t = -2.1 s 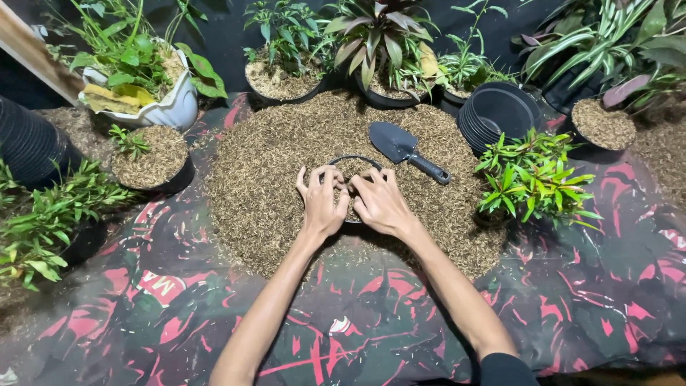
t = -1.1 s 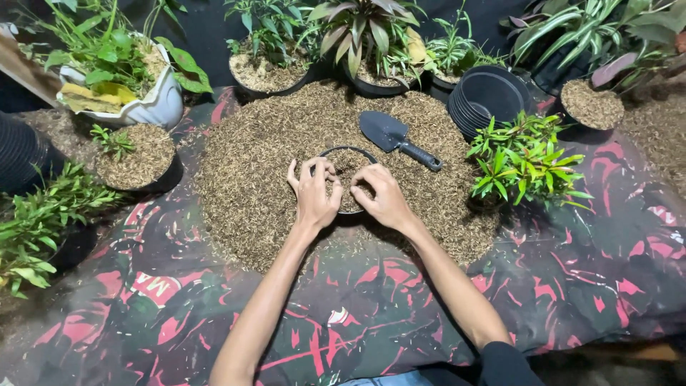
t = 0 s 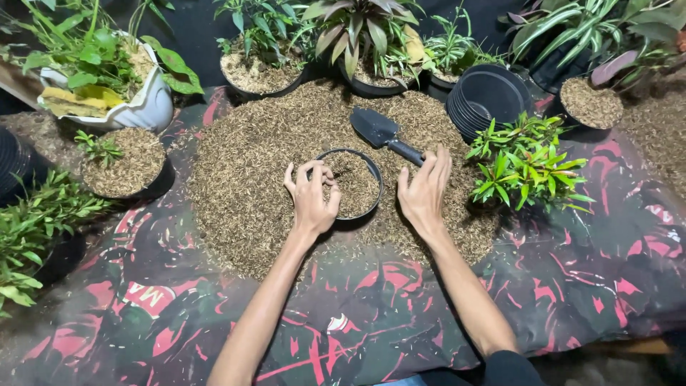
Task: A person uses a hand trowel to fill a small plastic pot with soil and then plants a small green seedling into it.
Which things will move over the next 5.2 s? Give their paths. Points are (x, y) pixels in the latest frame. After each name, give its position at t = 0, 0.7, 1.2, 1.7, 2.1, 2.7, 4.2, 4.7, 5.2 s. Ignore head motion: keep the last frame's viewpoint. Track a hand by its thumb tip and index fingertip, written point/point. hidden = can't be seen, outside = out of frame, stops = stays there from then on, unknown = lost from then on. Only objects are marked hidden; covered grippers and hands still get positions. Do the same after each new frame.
small dark green seedling: hidden hidden hidden hidden hidden (418, 133) (358, 137) (341, 147) (333, 147)
small light green seedling: hidden hidden hidden hidden hidden (395, 135) (336, 138) (315, 130) (277, 128)
left hand: (335, 188)/(332, 181) (335, 189)/(332, 182) (351, 184)/(350, 182) (401, 191)/(407, 196) (409, 186)/(418, 186) (387, 175)/(391, 163) (339, 169)/(338, 159) (331, 167)/(329, 155) (304, 159)/(297, 152)
right hand: (404, 170)/(420, 158) (422, 190)/(438, 175) (428, 185)/(465, 166) (424, 187)/(467, 169) (426, 188)/(464, 160) (397, 171)/(388, 159) (357, 168)/(355, 157) (344, 175)/(341, 167) (343, 180)/(344, 174)

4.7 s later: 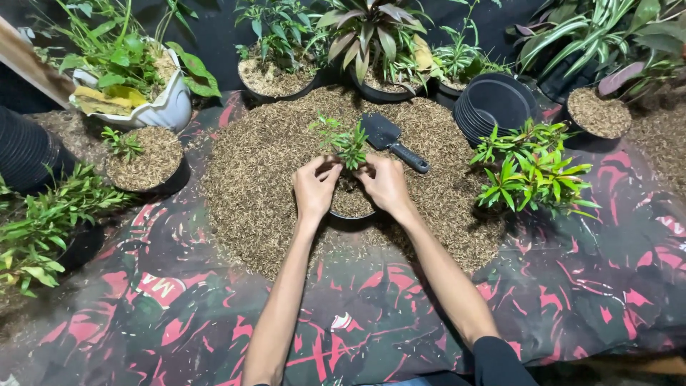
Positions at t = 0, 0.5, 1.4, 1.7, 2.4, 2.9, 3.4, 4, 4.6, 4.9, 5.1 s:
small dark green seedling: (352, 147) (344, 147) (319, 153) (319, 153) (319, 153) (319, 153) (319, 153) (315, 152) (356, 160) (343, 173) (346, 164)
small light green seedling: (327, 131) (291, 128) (445, 150) (457, 154) (463, 169) (467, 179) hidden hidden hidden hidden hidden
left hand: (341, 167)/(339, 155) (316, 158)/(310, 151) (444, 187)/(443, 177) (453, 180)/(455, 174) (427, 181)/(426, 179) (440, 172)/(448, 164) (350, 144)/(358, 135) (314, 158)/(303, 155) (346, 177)/(334, 157) (349, 185)/(348, 177) (348, 183)/(348, 175)
right hand: (354, 175)/(351, 167) (353, 181)/(353, 175) (468, 179)/(457, 188) (469, 201)/(467, 186) (413, 192)/(410, 190) (434, 170)/(428, 173) (432, 158)/(432, 152) (402, 166)/(403, 164) (358, 180)/(357, 175) (357, 183)/(355, 180) (370, 192)/(366, 186)

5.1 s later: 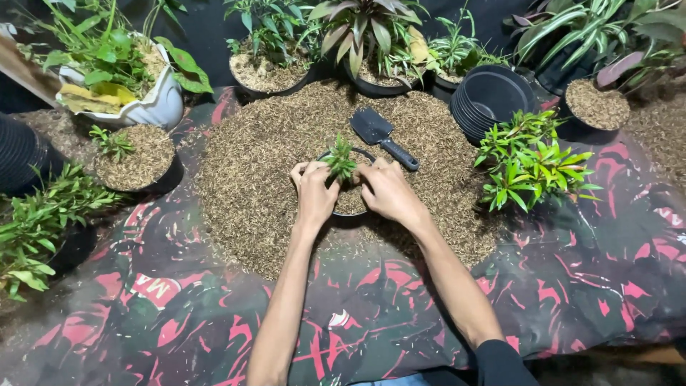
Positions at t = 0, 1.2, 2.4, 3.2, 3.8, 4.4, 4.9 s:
black hand trowel: (382, 136) (378, 134) (410, 141) (391, 138) (397, 139) (385, 153) (387, 187)
right hand: (365, 189)/(361, 182) (374, 171)/(374, 163) (432, 156)/(424, 140) (405, 150)/(400, 140) (411, 153)/(407, 143) (413, 163)/(405, 151) (423, 189)/(413, 180)

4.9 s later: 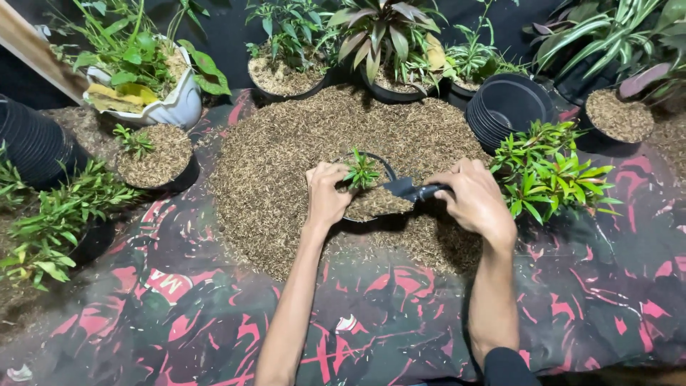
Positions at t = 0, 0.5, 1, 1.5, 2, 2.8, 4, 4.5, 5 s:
black hand trowel: (401, 193) (398, 153) (421, 139) (420, 147) (436, 145) (434, 152) (424, 139) (423, 144) (429, 156)
right hand: (438, 197)/(428, 187) (430, 163)/(424, 149) (389, 172)/(394, 159) (372, 170)/(385, 159) (381, 175)/(386, 167) (379, 167)/(384, 162) (368, 153)/(373, 155) (376, 159)/(382, 161) (372, 167)/(377, 169)

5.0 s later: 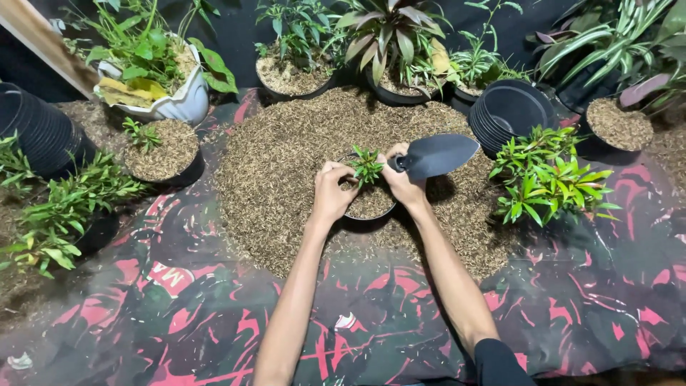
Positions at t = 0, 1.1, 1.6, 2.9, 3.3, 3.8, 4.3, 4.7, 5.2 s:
black hand trowel: (431, 158) (430, 170) (438, 176) (444, 166) (428, 175) (435, 173) (427, 172) (434, 176) (440, 170)
left hand: (362, 188)/(358, 179) (357, 191)/(357, 177) (337, 179)/(341, 157) (358, 186)/(356, 177) (357, 185)/(356, 177) (358, 186)/(353, 180) (357, 188)/(354, 178) (336, 188)/(338, 169) (337, 175)/(344, 166)
right hand: (375, 167)/(380, 169) (386, 174)/(391, 178) (387, 180)/(394, 187) (385, 167)/(390, 168) (380, 191)/(389, 192) (382, 170)/(390, 177) (376, 183)/(382, 184) (381, 166)/(389, 170) (385, 167)/(389, 169)

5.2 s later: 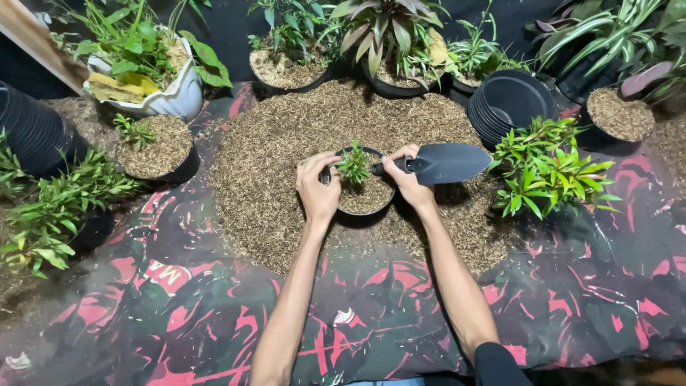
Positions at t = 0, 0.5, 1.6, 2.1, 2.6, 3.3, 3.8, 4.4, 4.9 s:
black hand trowel: (438, 164) (407, 135) (436, 179) (434, 179) (429, 176) (420, 171) (437, 182) (429, 191) (438, 183)
left hand: (334, 171)/(340, 161) (359, 182)/(357, 177) (355, 178)/(353, 177) (357, 176)/(356, 177) (358, 177)/(354, 176) (357, 177)/(355, 177) (355, 181)/(353, 177) (334, 172)/(337, 159) (342, 176)/(346, 160)
right hand: (382, 162)/(387, 164) (357, 152)/(364, 151) (377, 177)/(383, 181) (381, 167)/(386, 173) (377, 158)/(388, 160) (371, 182)/(380, 189) (383, 169)/(388, 181) (375, 184)/(385, 193) (387, 168)/(393, 178)

